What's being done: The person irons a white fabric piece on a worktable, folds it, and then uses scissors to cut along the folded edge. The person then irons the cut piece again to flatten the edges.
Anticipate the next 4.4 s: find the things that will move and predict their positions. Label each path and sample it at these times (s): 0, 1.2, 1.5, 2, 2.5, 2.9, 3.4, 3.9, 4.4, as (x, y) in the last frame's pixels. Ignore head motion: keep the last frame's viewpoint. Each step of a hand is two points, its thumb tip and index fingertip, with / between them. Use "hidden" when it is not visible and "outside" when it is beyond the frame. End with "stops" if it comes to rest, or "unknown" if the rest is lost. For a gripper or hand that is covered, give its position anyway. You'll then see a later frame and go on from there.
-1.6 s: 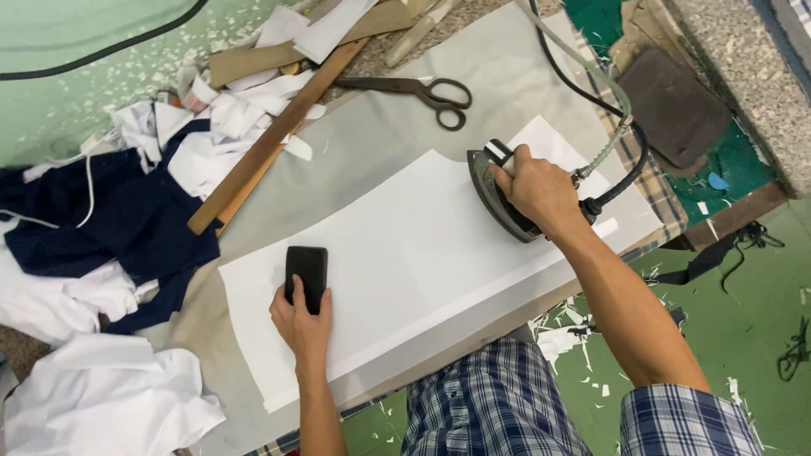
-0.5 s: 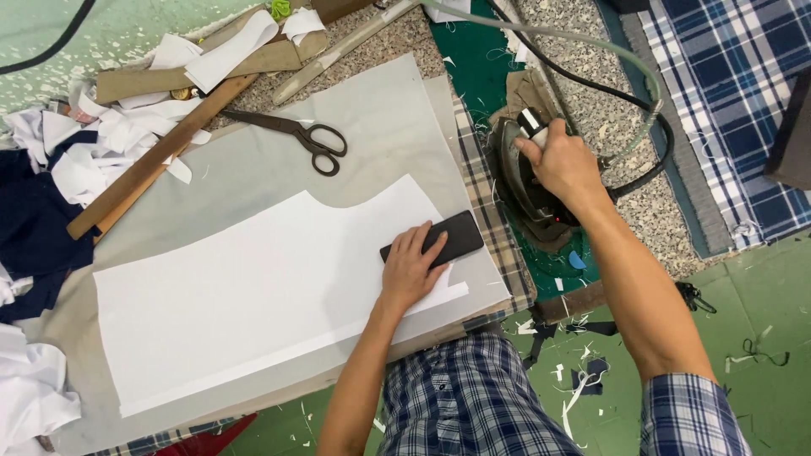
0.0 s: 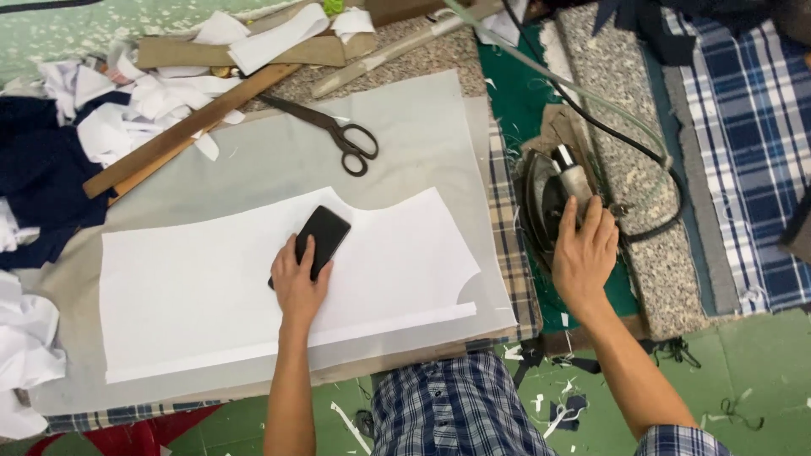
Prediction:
steam iron: (558, 203) (573, 210) stops
black rectangular weight block: (313, 246) (266, 275) stops
large tailor's scissors: (331, 125) (523, 295) (540, 338) (517, 324) (504, 317) (505, 317) (493, 298) (490, 292) (477, 274)
left hand: (329, 261)/(312, 236) (352, 288)/(331, 273) (474, 300)/(453, 277) (468, 280)/(467, 270) stops
right hand: (562, 224)/(576, 199) (545, 339)/(535, 309) (568, 373)/(554, 374) (536, 364)/(522, 357) (515, 360)/(513, 357) (514, 363)/(517, 366) (503, 341)/(502, 338) (501, 334)/(498, 329) (489, 311)/(486, 320)

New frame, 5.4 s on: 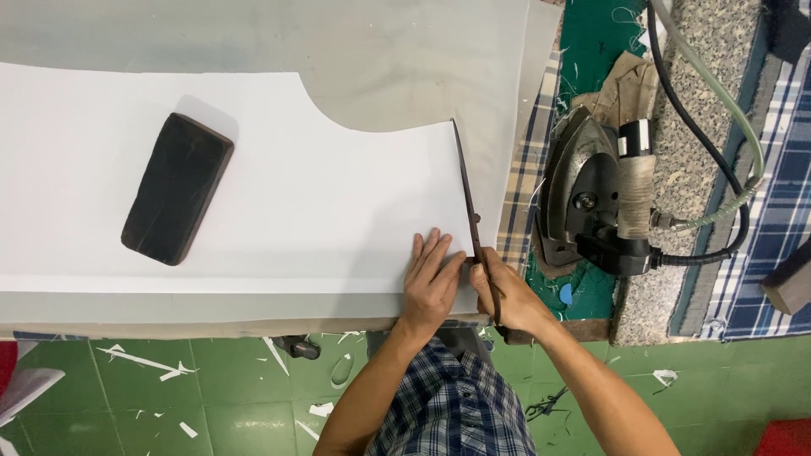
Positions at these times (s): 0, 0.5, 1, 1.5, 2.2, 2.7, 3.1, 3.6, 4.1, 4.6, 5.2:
black rectangular weight block: (177, 189) (177, 189) (178, 178) outside outside stops
large tailor's scissors: (474, 220) (512, 211) (367, 219) (120, 252) (165, 271) (259, 285) (256, 301) (271, 333) (252, 371) (212, 355) (211, 349)
white shirt front panel: (228, 190) (228, 190) (228, 190) (228, 190) (229, 196) (258, 187) (250, 190) (270, 181) (278, 174) (287, 174) (295, 175)
left hand: (458, 261)/(465, 252) (437, 277)/(431, 263) (195, 218)/(153, 183) outside outside outside (29, 240)/(27, 239) (175, 298)/(141, 243) (176, 283)/(154, 225) (184, 274)/(175, 269) (196, 281)/(189, 274)
right hand: (473, 264)/(467, 278) (511, 257)/(490, 258) (368, 275)/(379, 261) (114, 311)/(162, 296) (152, 333)/(185, 315) (248, 341)/(267, 325) (248, 359)/(267, 348) (246, 393)/(271, 373) (227, 434)/(251, 407) (185, 418)/(202, 398) (174, 411)/(201, 397)

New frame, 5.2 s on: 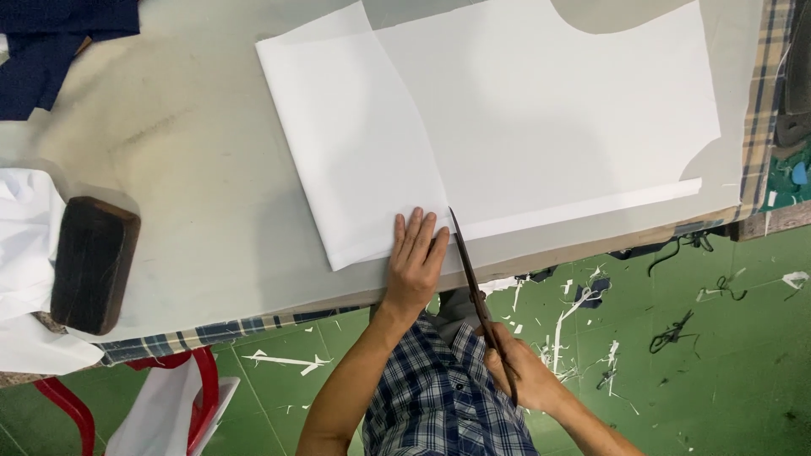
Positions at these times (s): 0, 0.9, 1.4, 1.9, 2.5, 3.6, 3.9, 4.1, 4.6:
large tailor's scissors: (478, 298) (475, 294) (480, 301) (474, 290) (469, 274) (466, 259) (467, 259) (463, 246) (462, 236)
right hand: (485, 355)/(473, 346) (474, 350)/(467, 342) (490, 355)/(475, 341) (477, 344)/(468, 337) (472, 328)/(462, 322) (468, 313)/(462, 307) (471, 309)/(460, 301) (468, 295)/(460, 302) (458, 284)/(455, 289)

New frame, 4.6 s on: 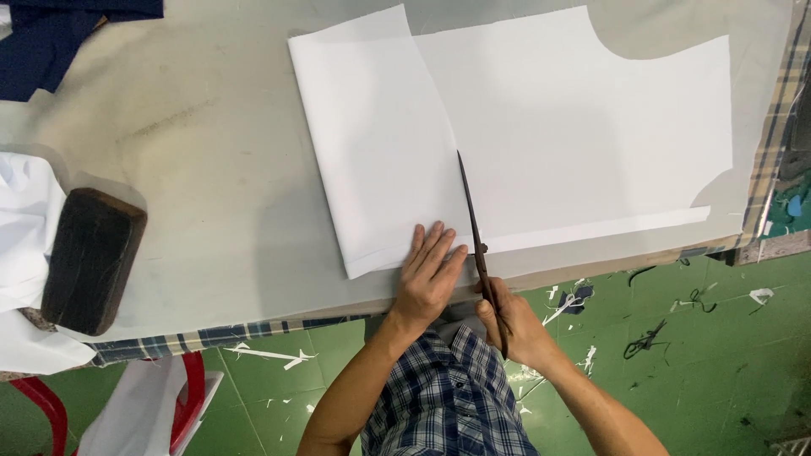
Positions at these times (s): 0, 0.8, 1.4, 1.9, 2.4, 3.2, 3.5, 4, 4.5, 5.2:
large tailor's scissors: (480, 251) (479, 235) (479, 219) (477, 205) (477, 195) (474, 177) (472, 163) (465, 153) (489, 161) outside
left hand: (458, 253)/(467, 247) (461, 254)/(468, 248) (461, 254)/(467, 247) (459, 254)/(468, 247) (460, 253)/(468, 245) (462, 253)/(468, 247) (461, 252)/(469, 246) (460, 252)/(468, 246) (460, 250)/(467, 245) (293, 248)/(292, 242)
right hand: (476, 300)/(468, 302) (481, 286)/(472, 292) (480, 266)/(477, 276) (479, 253)/(475, 263) (483, 240)/(480, 250) (483, 221)/(481, 235) (479, 206)/(478, 221) (469, 195)/(471, 215) (497, 210)/(488, 216) (603, 147)/(630, 105)

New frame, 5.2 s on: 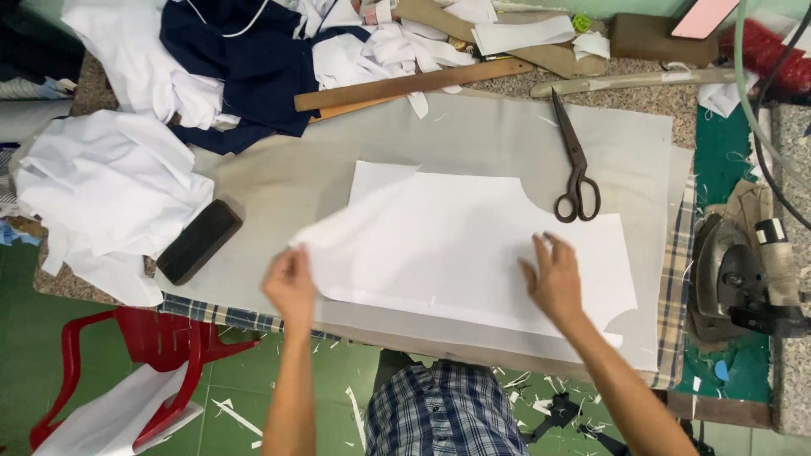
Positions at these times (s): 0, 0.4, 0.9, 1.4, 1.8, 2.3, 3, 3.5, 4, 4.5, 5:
black rectangular weight block: (199, 242) (199, 242) (199, 242) (199, 242) (199, 242) (199, 242) (199, 242) (199, 242) (302, 226) (311, 145) (311, 145)
large tailor's scissors: (575, 162) (575, 162) (575, 162) (575, 162) (575, 162) (575, 162) (575, 162) (575, 162) (531, 162) (506, 148) (506, 148)
white shirt front panel: (463, 250) (411, 245) (283, 339) outside (153, 451) (160, 403) (196, 415) stops
left hand: (306, 253)/(307, 250) (193, 290)/(206, 299) outside outside outside outside outside (226, 273)/(192, 257) (353, 248)/(323, 218) (255, 247)/(247, 225) (211, 271)/(207, 259)
right hand: (523, 259)/(538, 234) (463, 353)/(491, 299) (374, 350)/(350, 350) (124, 398)/(128, 396) (30, 380)/(41, 374) (78, 371)/(70, 354) (204, 388)/(201, 367) (503, 214)/(510, 198) (528, 173)/(538, 166) (336, 187)/(335, 163) (170, 221)/(155, 218)

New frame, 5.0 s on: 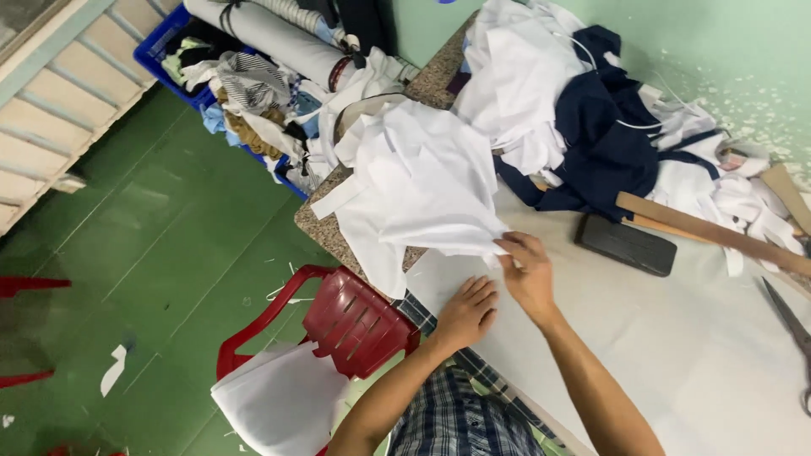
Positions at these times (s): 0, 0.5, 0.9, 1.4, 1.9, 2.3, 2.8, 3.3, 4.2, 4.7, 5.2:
narrow white fabric piece: (431, 190) (665, 347) (682, 360) outside (700, 440) (657, 416) outside outside outside outside outside
left hand: (496, 309)/(498, 296) (496, 309)/(500, 290) (591, 375)/(601, 362) (664, 441)/(669, 430) (563, 403)/(569, 393) (560, 346)/(517, 315) outside/(763, 422) (688, 331)/(719, 332) (630, 403)/(643, 371) outside outside
right hand: (500, 250)/(496, 243) outside (695, 410)/(688, 413) outside outside (668, 451)/(670, 437) (805, 442)/(760, 424) outside outside outside outside

